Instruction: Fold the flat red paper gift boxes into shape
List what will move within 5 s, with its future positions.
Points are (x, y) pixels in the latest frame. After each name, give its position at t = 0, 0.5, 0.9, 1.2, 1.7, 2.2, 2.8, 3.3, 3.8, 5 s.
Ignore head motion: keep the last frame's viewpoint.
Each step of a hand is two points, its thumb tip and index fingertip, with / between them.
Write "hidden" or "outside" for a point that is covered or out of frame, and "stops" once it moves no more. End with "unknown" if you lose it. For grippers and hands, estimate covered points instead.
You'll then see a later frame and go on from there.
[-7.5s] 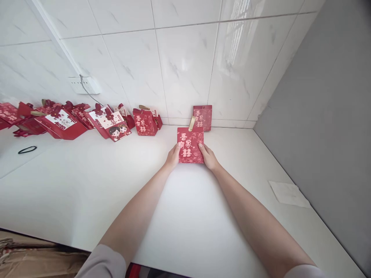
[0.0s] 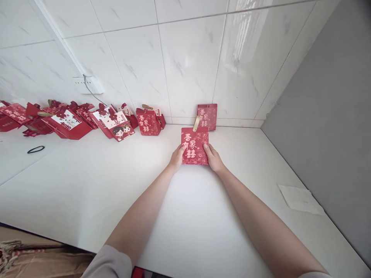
left hand: (184, 146)/(189, 144) (186, 145)/(189, 144) (186, 145)/(189, 144) (185, 144)/(188, 143) (185, 144)/(187, 144) (182, 143)/(188, 144) (180, 143)/(179, 138) (196, 154)/(193, 139) (188, 148)/(192, 140) (188, 146)/(194, 140)
right hand: (205, 145)/(200, 146) (205, 145)/(200, 146) (205, 145)/(200, 145) (204, 144)/(200, 147) (204, 144)/(199, 146) (207, 143)/(200, 147) (205, 147)/(202, 150) (198, 154)/(200, 140) (200, 159)/(199, 142) (199, 157)/(200, 144)

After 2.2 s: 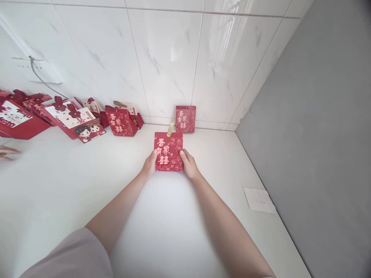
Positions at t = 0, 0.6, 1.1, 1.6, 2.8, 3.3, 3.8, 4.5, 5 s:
red floral gift box with gold handle: (169, 151) (166, 147) (171, 155) (169, 156) (168, 153) (169, 152) (169, 152) (170, 155) (178, 149)
left hand: (156, 149)/(165, 149) (154, 150)/(154, 143) (170, 162)/(169, 145) (162, 156)/(167, 146) (160, 155)/(170, 146) (161, 153)/(167, 147) (161, 154)/(167, 148) (156, 150)/(160, 146) (165, 157)/(167, 149)
right hand: (182, 151)/(176, 153) (180, 155)/(177, 157) (171, 162)/(175, 146) (173, 169)/(173, 149) (172, 166)/(176, 150) (174, 163)/(175, 151) (174, 163)/(174, 151) (177, 158)/(173, 157) (191, 152)/(185, 148)

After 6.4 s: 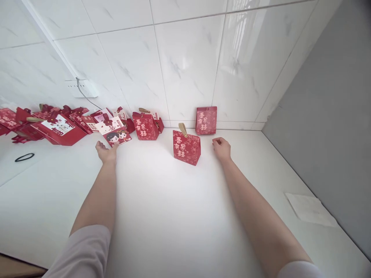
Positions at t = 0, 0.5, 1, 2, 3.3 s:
large cartoon couple gift box with red bows: (113, 130) (117, 127) (38, 164) stops
red gift box with pink panel: (103, 116) (103, 116) (103, 116) (118, 122) (72, 157)
left hand: (119, 142)/(99, 142) (122, 136)/(104, 135) (119, 140)/(101, 138) (119, 129)/(104, 131) (114, 140)/(91, 133)

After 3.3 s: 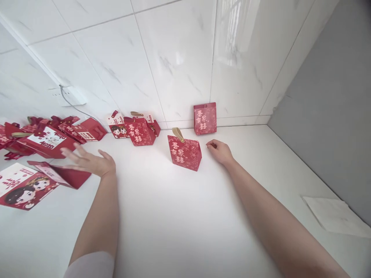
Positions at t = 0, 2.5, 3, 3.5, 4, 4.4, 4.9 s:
red floral gift box with gold handle: (184, 153) (187, 154) (187, 161) (189, 161) (189, 161) (191, 163) (196, 166)
red floral gift box without handle: (205, 119) (211, 138) (215, 144) (219, 145) (223, 144) stops
red floral gift box with red handle: (140, 131) hidden (155, 159) (158, 155) stops
small cartoon couple gift box with gold handle: (151, 124) (181, 132) (184, 141) (189, 142) (187, 149) stops
small cartoon couple gift box with red handle: (118, 126) hidden (152, 137) (159, 133) stops
right hand: (210, 147)/(207, 146) (211, 154)/(215, 143) (224, 156)/(218, 144) (229, 158)/(234, 142) (210, 166)/(212, 154) (205, 184)/(200, 166) (212, 187)/(200, 164)

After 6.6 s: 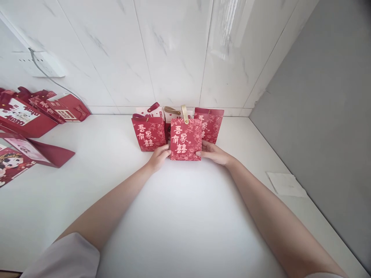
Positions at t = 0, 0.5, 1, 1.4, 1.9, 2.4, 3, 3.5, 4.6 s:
red floral gift box with gold handle: (186, 140) (186, 140) (187, 139) (186, 139) (186, 139) (186, 139) (186, 139) (186, 139) (182, 154)
left hand: (171, 150)/(175, 151) (171, 150)/(173, 154) (172, 149)/(174, 153) (174, 148)/(176, 151) (174, 148)/(177, 150) (174, 148)/(175, 152) (172, 150)/(175, 153) (174, 149)/(175, 153) (186, 168)/(186, 142)
right hand: (197, 153)/(191, 142) (197, 152)/(191, 143) (197, 153)/(191, 142) (197, 152)/(191, 142) (197, 152)/(191, 142) (197, 152)/(191, 143) (197, 152)/(191, 143) (198, 152)/(192, 143) (189, 158)/(190, 136)

